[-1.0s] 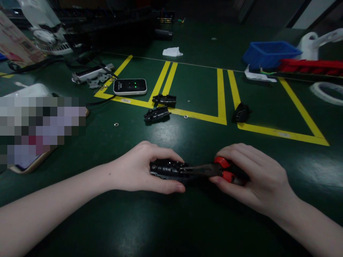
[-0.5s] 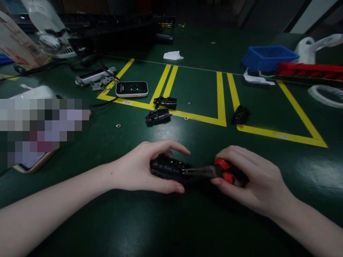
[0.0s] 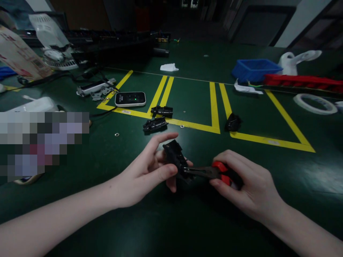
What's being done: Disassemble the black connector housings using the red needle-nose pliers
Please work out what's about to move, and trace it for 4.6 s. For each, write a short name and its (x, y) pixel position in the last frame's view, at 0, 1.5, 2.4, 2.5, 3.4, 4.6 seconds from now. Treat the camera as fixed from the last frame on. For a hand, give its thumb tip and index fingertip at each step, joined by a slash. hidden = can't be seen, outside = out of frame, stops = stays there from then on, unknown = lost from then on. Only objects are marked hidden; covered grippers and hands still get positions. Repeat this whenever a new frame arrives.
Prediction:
red needle-nose pliers: (219, 173) (212, 180) (215, 180) (215, 179) (215, 179) (219, 170)
black connector housing: (177, 160) (180, 172) (179, 169) (179, 168) (180, 171) (175, 168)
left hand: (177, 167)/(179, 135) (199, 201)/(187, 163) (197, 194)/(191, 154) (197, 191)/(191, 153) (199, 205)/(197, 153) (186, 187)/(184, 163)
right hand: (209, 176)/(213, 170) (211, 180)/(211, 174) (213, 178)/(214, 179) (212, 177)/(214, 179) (212, 177)/(214, 177) (215, 170)/(217, 170)

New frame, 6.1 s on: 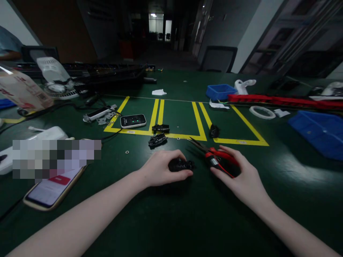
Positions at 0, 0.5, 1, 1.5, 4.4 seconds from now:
red needle-nose pliers: (212, 155) (209, 161) (222, 161) (251, 171) (249, 181)
black connector housing: (181, 166) (183, 168) (183, 169) (182, 171) (185, 173)
left hand: (193, 174)/(186, 163) (193, 178)/(188, 167) (192, 177)/(188, 167) (191, 178)/(191, 170) (198, 181)/(200, 177)
right hand: (213, 164)/(219, 146) (210, 178)/(212, 154) (228, 176)/(247, 141) (249, 177)/(265, 153) (258, 211)/(263, 164)

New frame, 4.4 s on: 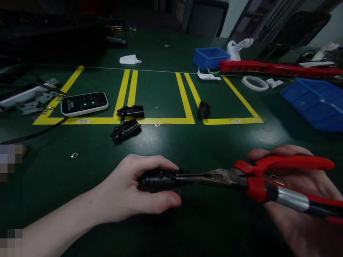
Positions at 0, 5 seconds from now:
black connector housing: (162, 181) (161, 171)
left hand: (181, 197)/(185, 184) (183, 188)/(182, 164)
right hand: (270, 227)/(276, 153) (320, 218)/(303, 158)

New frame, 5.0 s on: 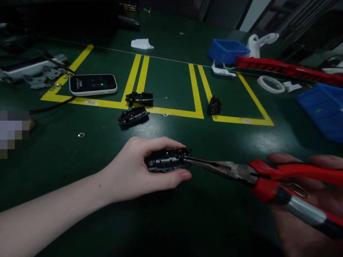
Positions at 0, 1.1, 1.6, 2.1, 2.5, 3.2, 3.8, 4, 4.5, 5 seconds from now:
red needle-nose pliers: (263, 180) (257, 176) (260, 179) (262, 182) (257, 173) (259, 176) (264, 181) (256, 175) stops
black connector housing: (168, 160) (169, 158) (179, 163) (181, 180) (178, 182) (178, 186) (178, 189) (179, 187) stops
left hand: (190, 178)/(191, 155) (190, 176)/(189, 145) (191, 191)/(196, 141) (187, 226)/(194, 156) (188, 226)/(195, 150) (186, 234)/(198, 160) (187, 247)/(200, 164) (191, 234)/(198, 163) (192, 234)/(197, 165) (192, 232)/(195, 165)
right hand: (333, 222)/(322, 162) (332, 220)/(309, 163) unknown

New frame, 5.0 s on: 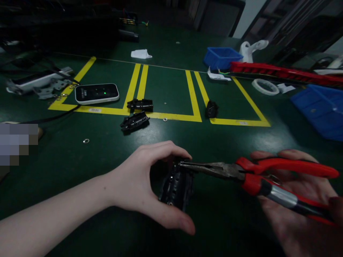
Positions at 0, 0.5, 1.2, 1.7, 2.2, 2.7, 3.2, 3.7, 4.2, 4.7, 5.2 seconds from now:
red needle-nose pliers: (251, 176) (249, 173) (252, 174) (258, 178) (261, 172) (256, 177) (261, 175) (259, 175) (260, 176) (252, 186) (245, 184)
black connector housing: (177, 186) (178, 185) (179, 185) (181, 182) (201, 169) (196, 171) (196, 196) (174, 172) (179, 157) (178, 170) (177, 176)
left hand: (192, 228)/(194, 166) (191, 225)/(195, 164) (192, 225)/(196, 162) (194, 226)/(198, 157) (191, 185)/(192, 144) (193, 192)/(194, 157) (189, 175)/(205, 159) (185, 151)/(198, 153) (185, 154)/(186, 133) (202, 211)/(192, 143) (197, 220)/(191, 158)
right hand: (318, 185)/(283, 153) (319, 179)/(288, 161) (321, 181)/(287, 155) outside/(303, 159) outside/(305, 150) (329, 186)/(288, 150) (342, 179)/(283, 149) outside/(295, 151) outside/(298, 151) (338, 208)/(286, 158) (313, 181)/(268, 154)

